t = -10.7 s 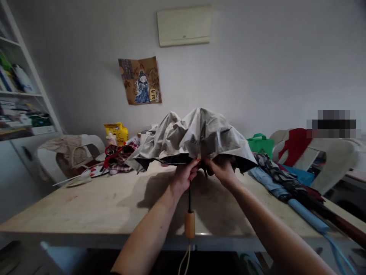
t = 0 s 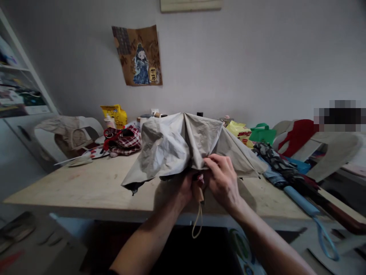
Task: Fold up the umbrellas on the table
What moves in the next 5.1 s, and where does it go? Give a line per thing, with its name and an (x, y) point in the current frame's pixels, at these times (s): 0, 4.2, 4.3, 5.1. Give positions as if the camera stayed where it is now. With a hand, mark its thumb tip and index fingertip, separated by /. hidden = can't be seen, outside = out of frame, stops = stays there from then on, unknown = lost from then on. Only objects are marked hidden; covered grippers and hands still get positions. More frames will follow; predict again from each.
gray folding umbrella with wooden handle: (192, 151) (192, 154) (179, 154) (188, 148)
right hand: (210, 169)/(205, 160) (231, 128)/(229, 129) (247, 119)/(241, 119) (224, 159)/(220, 161)

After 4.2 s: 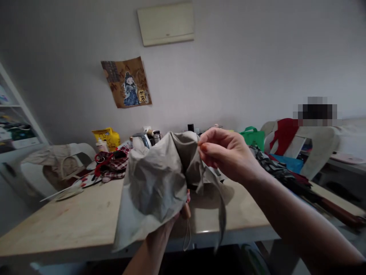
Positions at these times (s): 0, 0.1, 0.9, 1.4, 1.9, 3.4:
gray folding umbrella with wooden handle: (170, 176) (170, 171) (176, 164) (178, 172) (176, 173) (169, 176)
right hand: (202, 146)/(202, 147) (215, 136)/(212, 135) (211, 171)/(209, 173) (197, 174)/(198, 179) (195, 177)/(204, 186) (221, 229)/(206, 211)

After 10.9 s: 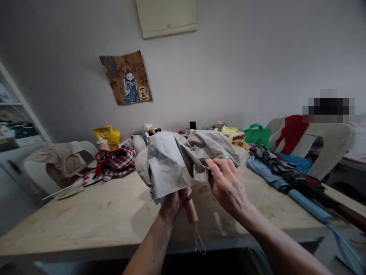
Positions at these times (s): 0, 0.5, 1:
left hand: (185, 177)/(180, 186) (182, 180)/(182, 179) (181, 177)/(184, 173)
right hand: (216, 173)/(206, 162) (228, 159)/(226, 167) (194, 173)/(194, 168)

